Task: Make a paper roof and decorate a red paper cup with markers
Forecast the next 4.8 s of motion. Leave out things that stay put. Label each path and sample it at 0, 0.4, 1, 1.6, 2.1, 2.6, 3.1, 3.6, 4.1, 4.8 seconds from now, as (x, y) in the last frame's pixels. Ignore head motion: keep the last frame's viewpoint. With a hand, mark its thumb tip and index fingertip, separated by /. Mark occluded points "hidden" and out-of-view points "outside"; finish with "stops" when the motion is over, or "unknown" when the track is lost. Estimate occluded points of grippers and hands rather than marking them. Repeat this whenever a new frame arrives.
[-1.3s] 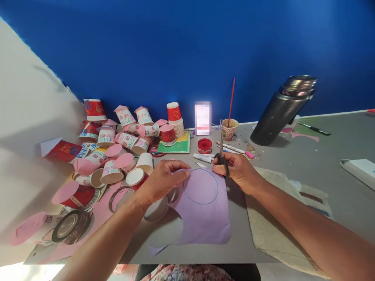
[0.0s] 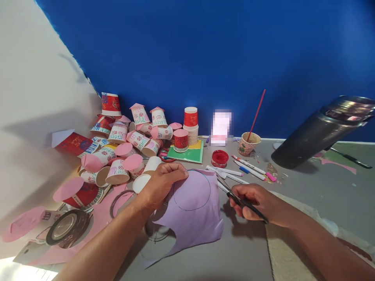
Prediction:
purple paper with a drawn circle: (194, 208) (197, 212) (195, 213) (200, 222) (198, 221) (197, 226) (197, 232) (198, 233) (195, 236) (205, 249)
black-handled scissors: (232, 194) (231, 199) (232, 200) (230, 203) (229, 202) (229, 206) (229, 207) (229, 208) (230, 209) (227, 190)
left hand: (191, 173)/(184, 178) (194, 176)/(187, 182) (192, 176)/(184, 184) (197, 183)/(191, 191) (197, 183)/(190, 191) (199, 187)/(191, 195) (200, 192)/(193, 199) (200, 192)/(193, 200) (200, 195)/(193, 202) (218, 204)/(208, 211)
right hand: (240, 213)/(235, 209) (232, 218)/(239, 214) (231, 216)/(242, 218) (231, 221)/(239, 221) (234, 216)/(242, 222) (237, 224)/(242, 226) (235, 227)/(245, 227) (235, 227)/(247, 228) (235, 227)/(248, 230) (225, 224)/(221, 208)

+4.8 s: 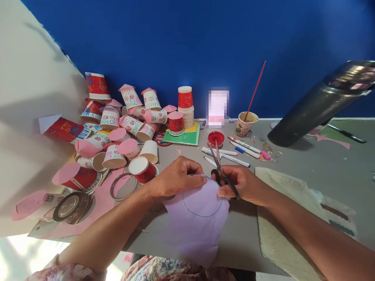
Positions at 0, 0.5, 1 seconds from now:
purple paper with a drawn circle: (197, 218) (197, 198) (180, 204)
black-handled scissors: (219, 167) (231, 155) (231, 155)
right hand: (216, 197)/(214, 184) (219, 173)/(225, 174) (231, 159)/(222, 172)

